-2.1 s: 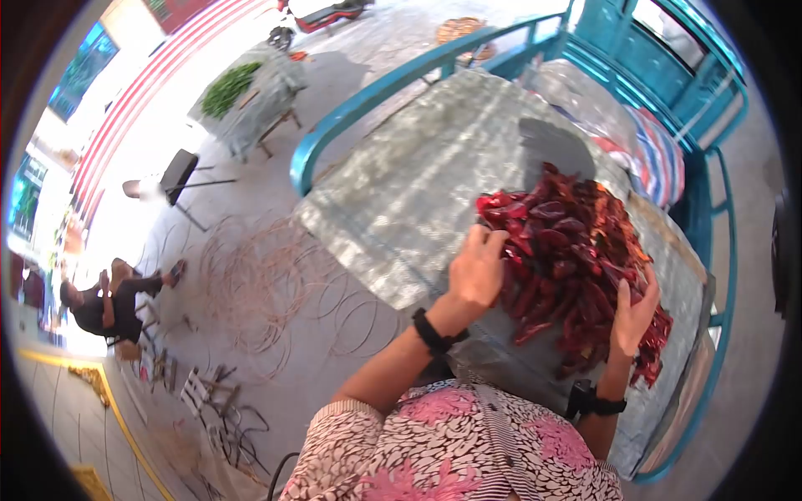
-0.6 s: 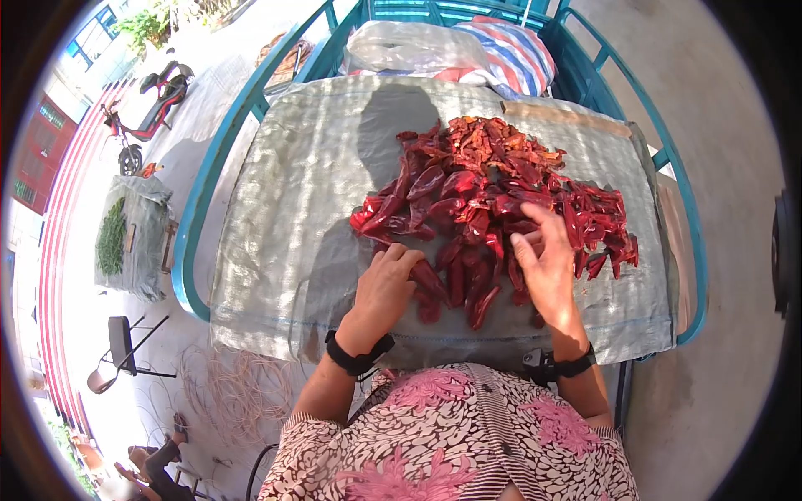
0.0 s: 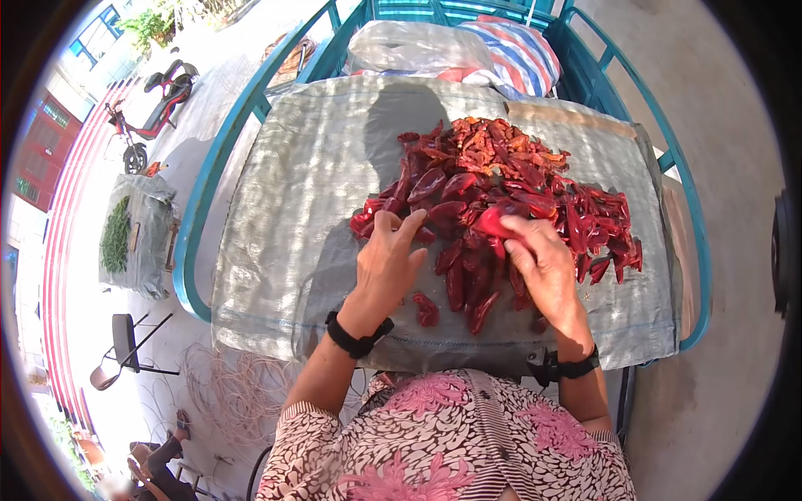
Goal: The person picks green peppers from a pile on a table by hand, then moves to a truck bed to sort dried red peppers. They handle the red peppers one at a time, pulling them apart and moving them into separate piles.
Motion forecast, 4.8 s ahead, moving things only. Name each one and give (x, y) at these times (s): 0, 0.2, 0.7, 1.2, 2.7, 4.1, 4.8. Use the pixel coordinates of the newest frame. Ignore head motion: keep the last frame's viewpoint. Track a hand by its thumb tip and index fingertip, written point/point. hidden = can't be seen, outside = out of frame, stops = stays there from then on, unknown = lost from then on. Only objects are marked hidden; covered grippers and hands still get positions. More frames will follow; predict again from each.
dried red pepper: (494, 223) (508, 209) stops
left hand: (421, 250)/(422, 217) (414, 234)/(421, 211) (458, 270)/(464, 252) (462, 264)/(459, 256) (439, 255)/(434, 234) (420, 209)/(415, 193) (407, 256)/(401, 244)
right hand: (511, 245)/(509, 221) (520, 241)/(526, 208) (478, 270)/(472, 250) (485, 267)/(484, 236) (473, 264)/(478, 247) (460, 274)/(454, 248) (466, 256)/(468, 230)

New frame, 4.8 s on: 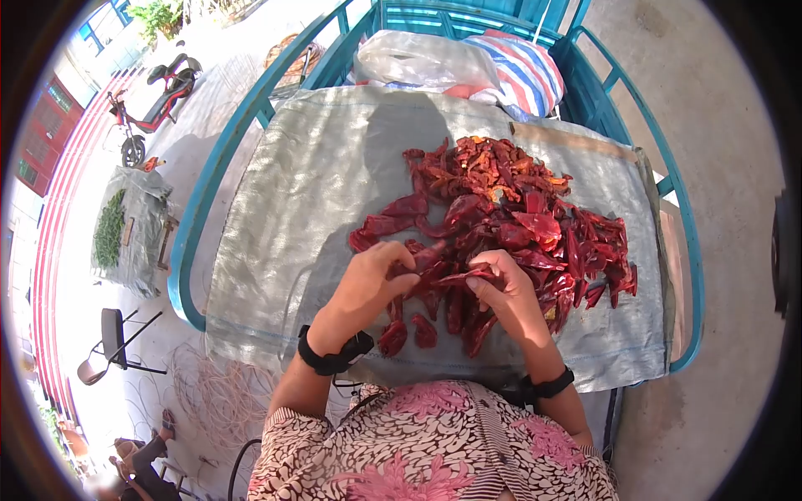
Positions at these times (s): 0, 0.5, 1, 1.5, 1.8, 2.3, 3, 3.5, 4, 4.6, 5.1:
dried red pepper: (464, 277) (441, 286) (428, 255) (428, 255) (428, 255) hidden hidden hidden hidden hidden hidden
dried red pepper: (365, 240) (365, 240) (375, 248) (452, 247) (427, 234) (418, 236) stops
dried red pepper: (406, 207) (406, 207) (406, 207) (406, 207) (410, 203) (437, 261) (425, 257) (425, 257) (425, 257) (425, 257) hidden
dried red pepper: (386, 224) (386, 224) (386, 224) (386, 224) (386, 224) (386, 224) (362, 247) (394, 260) (358, 253) (368, 255) (368, 255)
dried red pepper: hidden hidden (390, 290) (390, 290) (390, 290) (390, 290) (390, 290) (390, 290) (390, 290) (403, 286) (433, 282)
left hand: (409, 278)/(404, 266) (425, 292)/(425, 269) (366, 230)/(367, 217) (397, 237)/(405, 219) (391, 226)/(398, 215) (408, 286)/(420, 277) (385, 284)/(388, 259) (400, 273)/(402, 263) (375, 270)/(359, 250) (390, 303)/(390, 269) (407, 294)/(416, 264)
right hand: (468, 281)/(471, 254) (455, 295)/(455, 277) (459, 288)/(460, 252) (465, 276)/(470, 239) (454, 279)/(461, 235) (452, 278)/(453, 239) (454, 273)/(455, 239) (443, 293)/(441, 255) (467, 277)/(459, 264) (488, 310)/(485, 291) (494, 317)/(491, 302)

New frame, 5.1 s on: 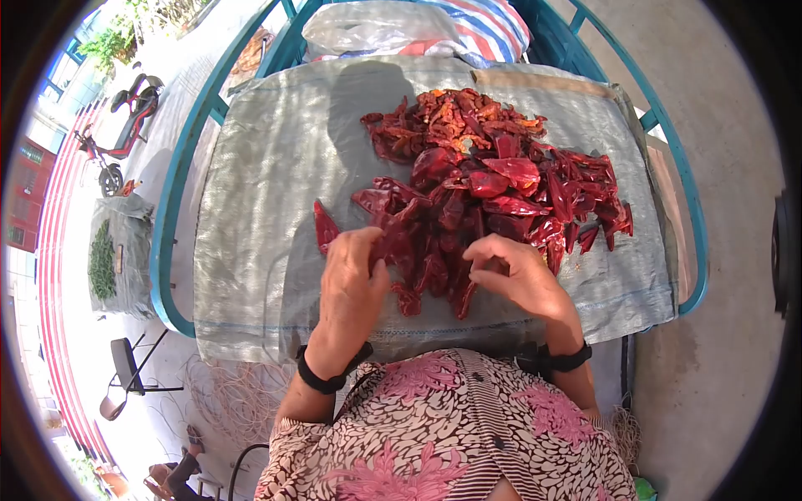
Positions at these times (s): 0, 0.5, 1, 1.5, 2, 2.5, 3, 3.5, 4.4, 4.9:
dried red pepper: (382, 244) (378, 213) (378, 213) (378, 213) (378, 213) (378, 213) (378, 213) (378, 213) hidden hidden
dried red pepper: (464, 291) (465, 274) (401, 241) (333, 206) (333, 206) (333, 206) (333, 206) (333, 206) hidden hidden
dried red pepper: (508, 228) (508, 228) (514, 226) (466, 260) (344, 215) (344, 215) (344, 215) hidden hidden hidden
dried red pepper: hidden hidden hidden hidden (506, 224) (390, 209) (354, 197) stops
dried red pepper: hidden hidden hidden hidden hidden hidden (433, 259) (434, 260) (345, 241) (345, 241)
dried red pepper: hidden hidden hidden hidden hidden hidden hidden (499, 248) (473, 230) (368, 222)
left hand: (377, 262)/(379, 228) (460, 289)/(460, 256) (383, 244)/(365, 203) (445, 284)/(448, 235) (417, 267)/(414, 218) (381, 235)/(365, 209) (433, 269)/(434, 242) (443, 279)/(443, 250) (445, 273)/(436, 229) (381, 235)/(355, 196)
right hand: (475, 274)/(469, 258) (482, 278)/(478, 261) (513, 240)/(521, 214) (494, 279)/(498, 242) (527, 249)/(531, 242) (482, 271)/(479, 240) (469, 271)/(468, 253) (470, 279)/(480, 266) (480, 252)/(489, 233) (499, 257)/(495, 231)

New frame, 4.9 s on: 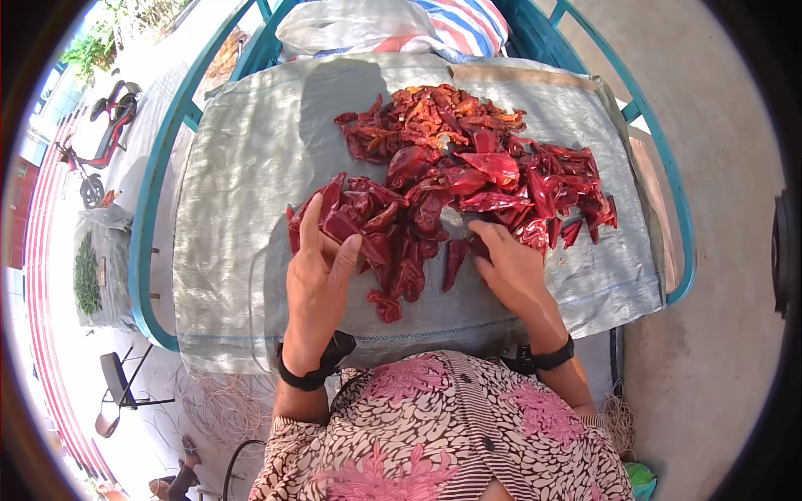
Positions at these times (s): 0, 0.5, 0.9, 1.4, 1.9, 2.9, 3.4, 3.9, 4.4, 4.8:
dried red pepper: (479, 245) (456, 269) (398, 226) (407, 215) hidden hidden hidden hidden hidden hidden
dried red pepper: (454, 263) (452, 266) (451, 268) (445, 263) (393, 255) hidden hidden hidden hidden hidden
dried red pepper: hidden hidden hidden hidden (414, 220) (395, 241) (391, 241) (391, 241) (391, 241) hidden
dried red pepper: hidden hidden hidden hidden hidden hidden (499, 228) (489, 211) (472, 271) (464, 202)
left hand: (357, 241)/(329, 201) (445, 290)/(448, 263) (404, 255)/(391, 214) (430, 277)/(430, 249) (395, 255)/(388, 246) (422, 268)/(411, 228) (448, 302)/(455, 264) (439, 316)/(449, 283) (454, 281)/(455, 259) (455, 240)/(439, 205)
right hand: (480, 256)/(475, 230) (466, 269)/(457, 251) (462, 270)/(451, 247) (457, 267)/(450, 251) (439, 239)/(436, 202) (484, 243)/(480, 215) (511, 234)/(514, 202) (512, 226)/(517, 209) (502, 268)/(491, 271) (559, 242)/(557, 224)

